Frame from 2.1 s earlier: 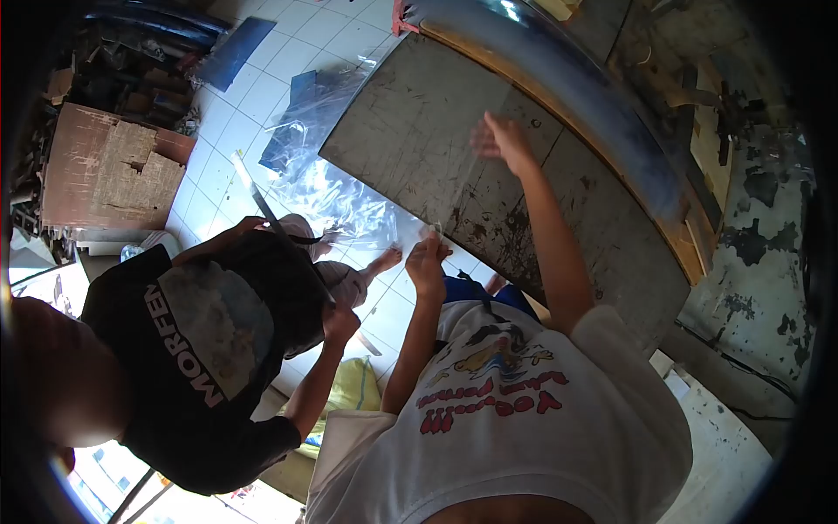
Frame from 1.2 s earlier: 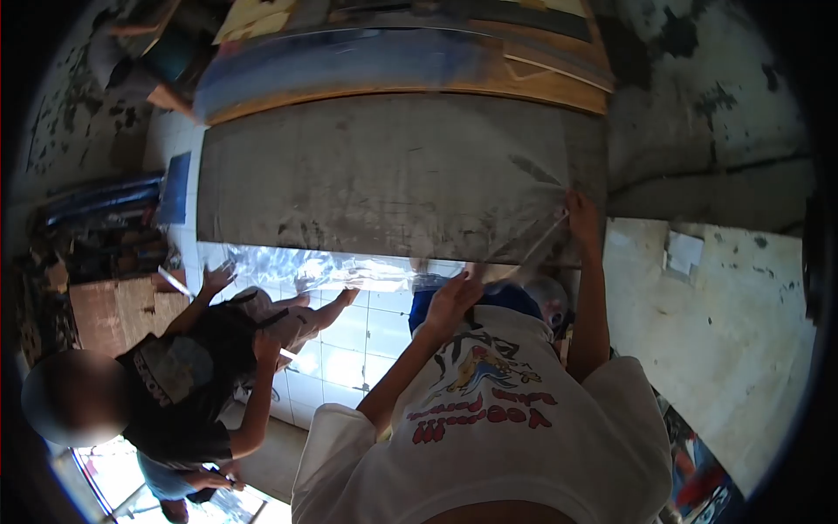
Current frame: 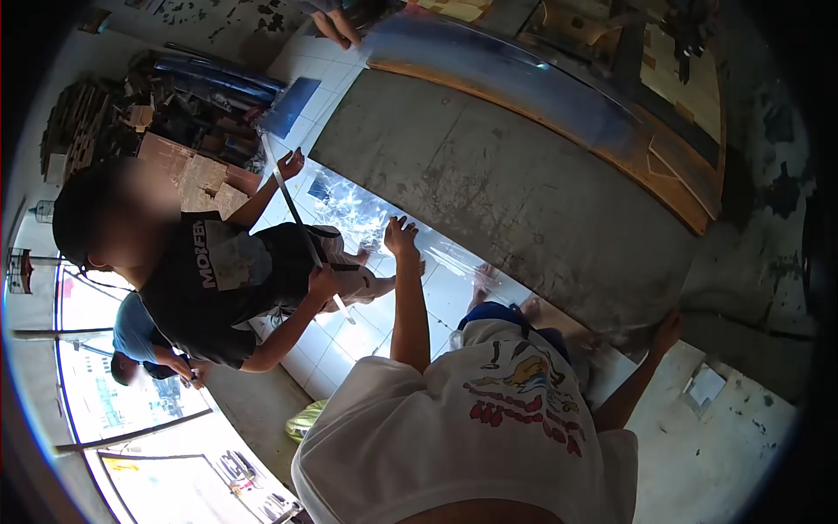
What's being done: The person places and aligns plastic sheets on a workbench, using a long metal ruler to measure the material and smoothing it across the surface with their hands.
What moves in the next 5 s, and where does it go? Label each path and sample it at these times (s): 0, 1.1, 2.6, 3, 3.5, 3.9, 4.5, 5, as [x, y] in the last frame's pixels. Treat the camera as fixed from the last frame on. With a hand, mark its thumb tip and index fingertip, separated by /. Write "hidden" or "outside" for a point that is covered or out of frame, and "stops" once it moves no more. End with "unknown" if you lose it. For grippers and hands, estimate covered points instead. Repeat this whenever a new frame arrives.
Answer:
clear plastic sheet: [504, 232] [509, 221] [522, 215] [532, 218] [533, 217] [534, 219] [531, 228] [499, 222]
left hand: [391, 217]/[397, 217] [363, 151]/[340, 150] [355, 158]/[357, 149] [380, 176]/[380, 165] [398, 183]/[393, 170] [411, 155]/[392, 138] [402, 150]/[397, 145] [388, 142]/[369, 132]

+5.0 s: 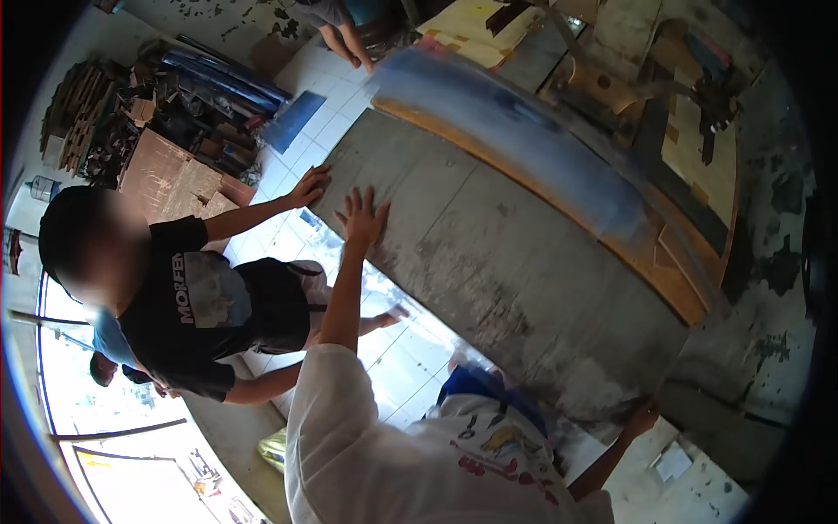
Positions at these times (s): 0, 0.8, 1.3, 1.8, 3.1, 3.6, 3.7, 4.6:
clear plastic sheet: [491, 278] [502, 279] [505, 305] stops
long metal ruler: [589, 140] [579, 115] [463, 258] [523, 305] [553, 329] stops
left hand: [383, 205]/[364, 188] [482, 264]/[470, 242] [376, 199]/[388, 198] [416, 229]/[408, 226] [438, 220]/[397, 208] [448, 225]/[404, 206] [448, 224]/[404, 206] [440, 222]/[406, 212]
right hand: [655, 398]/[658, 399] [685, 232]/[698, 223] [627, 379]/[646, 367] [644, 379]/[662, 380] [659, 397]/[653, 397] [659, 398]/[653, 399] [660, 397]/[653, 399] [649, 403]/[650, 396]

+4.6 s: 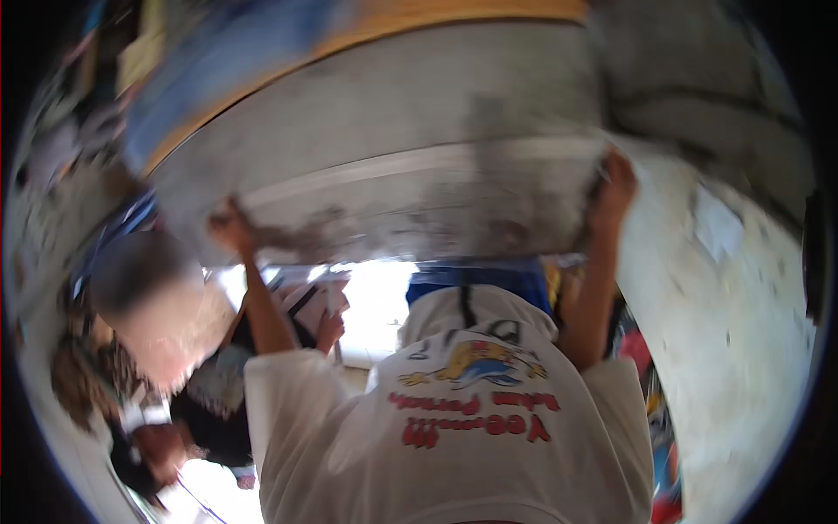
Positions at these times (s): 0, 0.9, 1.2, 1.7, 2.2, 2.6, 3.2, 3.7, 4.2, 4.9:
long metal ruler: [419, 160] [285, 177] [300, 168] [307, 167] [320, 154] [314, 160] [317, 159] [305, 168] [382, 114] [309, 169]
left hand: [233, 198]/[218, 215] [210, 220]/[185, 233] [216, 220]/[192, 232] [222, 216]/[198, 227] [229, 211]/[205, 223] [225, 212]/[202, 224] stops
right hand: [610, 166]/[606, 154] [617, 146]/[610, 142] [623, 147]/[619, 142] [622, 146]/[624, 138] [635, 146]/[635, 133] [633, 145]/[630, 136] [640, 145]/[635, 136] [624, 149]/[622, 137] stops

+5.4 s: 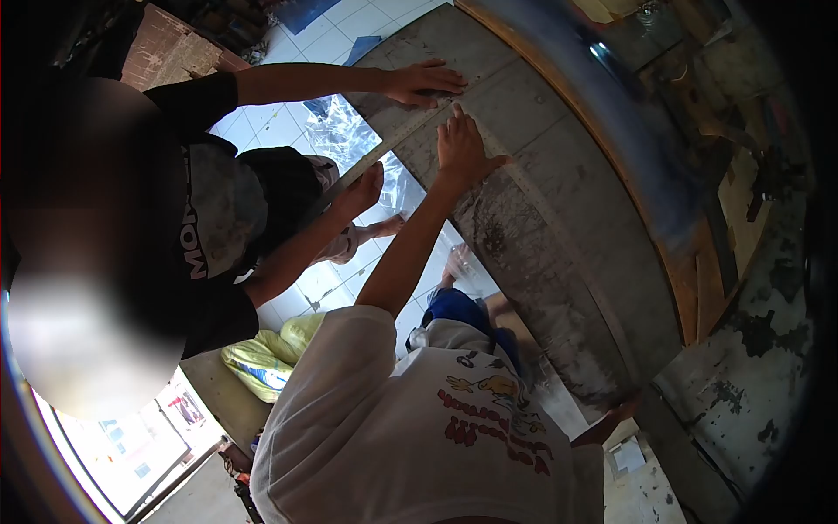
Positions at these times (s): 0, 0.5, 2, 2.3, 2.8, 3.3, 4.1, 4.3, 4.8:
long metal ruler: [560, 231] [552, 224] hidden [544, 208] [548, 215] [539, 222] [564, 236] [567, 238] [565, 248]
right hand: [640, 395]/[640, 391] [628, 322]/[641, 323] [478, 82]/[469, 71] [471, 81]/[468, 72] [467, 104]/[461, 103] [478, 107]/[470, 97] [615, 356]/[631, 346] unknown

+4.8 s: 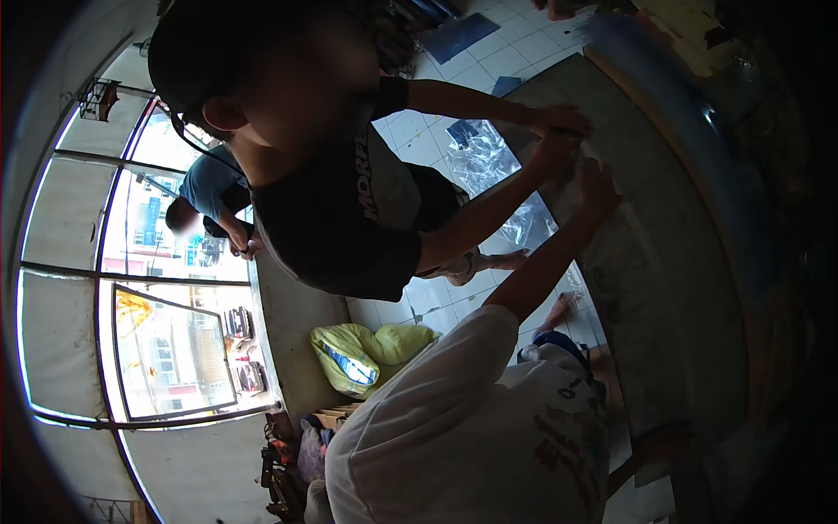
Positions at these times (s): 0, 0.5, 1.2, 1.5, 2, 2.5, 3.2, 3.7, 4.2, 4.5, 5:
long metal ruler: [661, 282] [670, 276] [670, 276] [665, 280] [667, 280] [689, 350] [670, 289] [645, 260] [649, 247] stops
left hand: [623, 197]/[600, 164] [628, 206]/[610, 179] [637, 214]/[613, 179] unknown
right hand: [674, 424]/[692, 420] [679, 423]/[695, 421] [683, 419]/[697, 417] [682, 421]/[697, 420] [681, 423]/[696, 420] [681, 436]/[697, 435] [726, 403]/[734, 402] [582, 103]/[574, 95] [582, 106]/[579, 102] [592, 109]/[589, 108] [608, 106]/[599, 111]

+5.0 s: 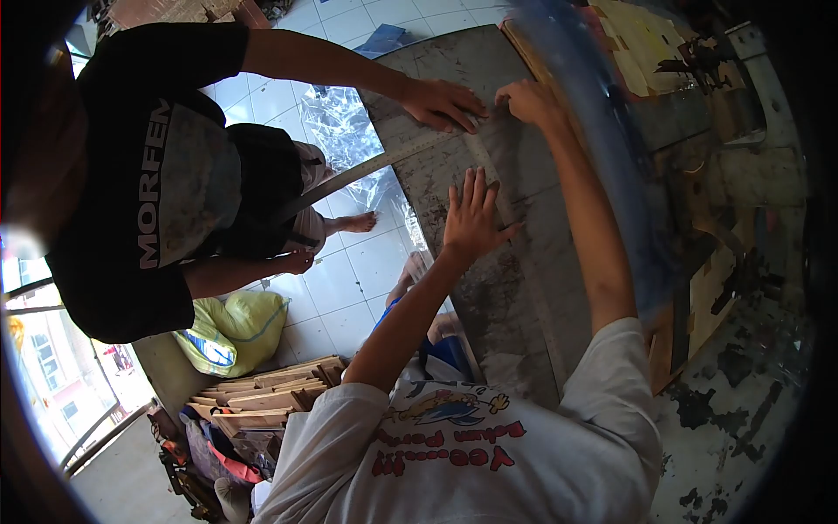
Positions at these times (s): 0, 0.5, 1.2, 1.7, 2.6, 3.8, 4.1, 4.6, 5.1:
long metal ruler: [533, 282] [529, 278] [518, 269] [523, 274] [540, 301] [544, 319] [550, 332] [559, 364] [558, 365]
right hand: [518, 100]/[503, 101] [513, 102]/[504, 102] [501, 100]/[502, 99] [500, 109]/[496, 100] [561, 415]/[573, 411] [560, 426]/[574, 427] [558, 426]/[573, 427] [564, 447]/[573, 446] [570, 448]/[566, 448]

